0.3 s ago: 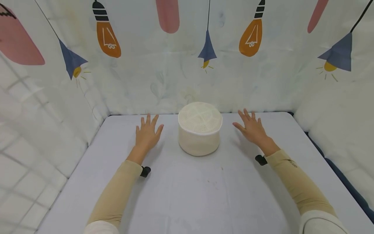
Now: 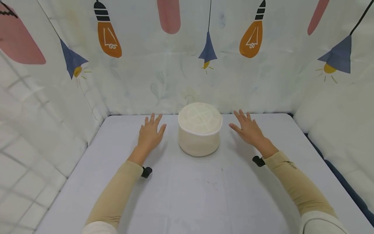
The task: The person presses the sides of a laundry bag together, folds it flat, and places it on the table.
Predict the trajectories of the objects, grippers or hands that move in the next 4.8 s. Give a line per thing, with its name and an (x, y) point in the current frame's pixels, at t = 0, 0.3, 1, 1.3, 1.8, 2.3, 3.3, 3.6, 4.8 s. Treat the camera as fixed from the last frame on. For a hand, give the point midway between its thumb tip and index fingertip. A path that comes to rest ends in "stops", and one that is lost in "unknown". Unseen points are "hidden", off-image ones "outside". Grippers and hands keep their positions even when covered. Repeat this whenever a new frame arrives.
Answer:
left hand: (157, 120) (160, 118) (167, 117) (167, 117) (169, 115) (172, 115) (175, 119) (175, 119) (174, 122)
right hand: (227, 118) (223, 118) (220, 115) (220, 116) (218, 116) (216, 118) (214, 119) (213, 120) (212, 123)

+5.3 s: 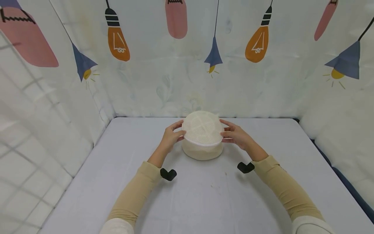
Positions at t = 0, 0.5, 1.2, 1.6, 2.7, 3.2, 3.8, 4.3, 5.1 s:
left hand: (179, 126) (178, 128) (178, 129) (179, 129) (178, 132) (179, 133) stops
right hand: (216, 127) (215, 128) (215, 129) (215, 130) (213, 132) stops

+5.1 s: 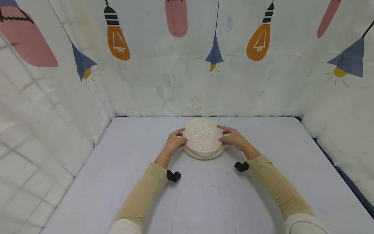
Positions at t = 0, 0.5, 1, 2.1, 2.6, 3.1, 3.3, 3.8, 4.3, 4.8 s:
left hand: (180, 134) (180, 136) (180, 136) (180, 136) (182, 133) (190, 135) (191, 136) (191, 139) unknown
right hand: (213, 133) (213, 134) (213, 135) (214, 132) (209, 130) (203, 131) (203, 133) (203, 137) stops

